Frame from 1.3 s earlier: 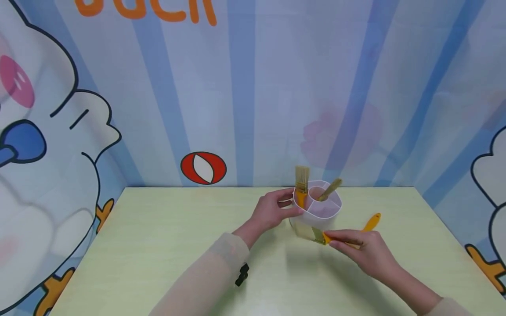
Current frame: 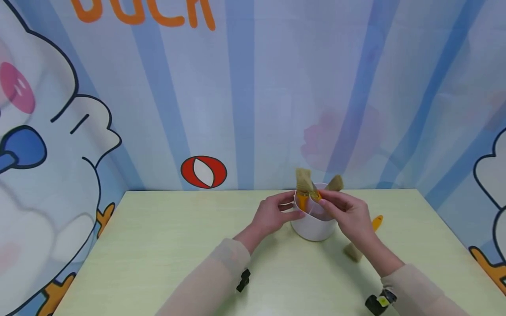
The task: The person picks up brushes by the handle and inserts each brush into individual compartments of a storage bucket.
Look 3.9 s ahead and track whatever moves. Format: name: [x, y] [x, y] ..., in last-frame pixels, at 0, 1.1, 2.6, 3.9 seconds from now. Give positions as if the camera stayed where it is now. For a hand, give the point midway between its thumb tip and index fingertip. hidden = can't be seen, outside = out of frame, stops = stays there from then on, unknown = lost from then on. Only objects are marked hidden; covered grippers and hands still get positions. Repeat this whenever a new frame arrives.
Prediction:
orange-handled paintbrush: [315, 194] [323, 188] [342, 191] [337, 206]
right hand: [313, 194] [320, 190] [334, 192] [337, 205]

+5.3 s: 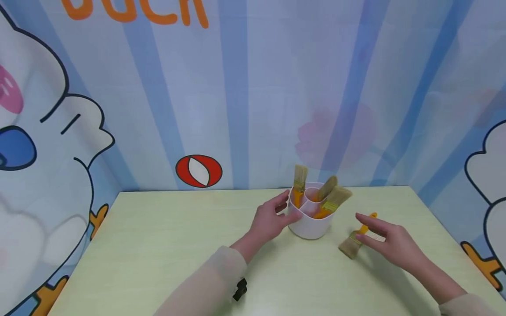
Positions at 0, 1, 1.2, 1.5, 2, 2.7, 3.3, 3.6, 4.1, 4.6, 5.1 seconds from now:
orange-handled paintbrush: [358, 236] [358, 236] [359, 236] [359, 236] [353, 243] [346, 256] [346, 257] [346, 258] [340, 265] stops
right hand: [347, 221] [354, 232] [352, 234] [350, 237] [344, 247] [333, 258] [339, 254] [336, 258] [332, 258] stops

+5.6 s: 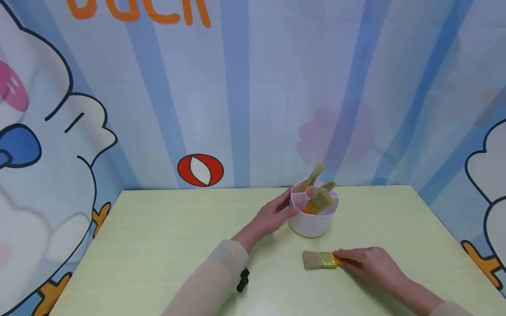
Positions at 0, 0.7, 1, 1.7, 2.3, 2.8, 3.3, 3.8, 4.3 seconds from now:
orange-handled paintbrush: [334, 260] [348, 218] [345, 206] [338, 191] [341, 172] [338, 173] [341, 182] [342, 187] [342, 191]
right hand: [331, 251] [346, 218] [342, 206] [333, 190] [334, 171] [331, 174] [332, 185] [333, 191] [335, 194]

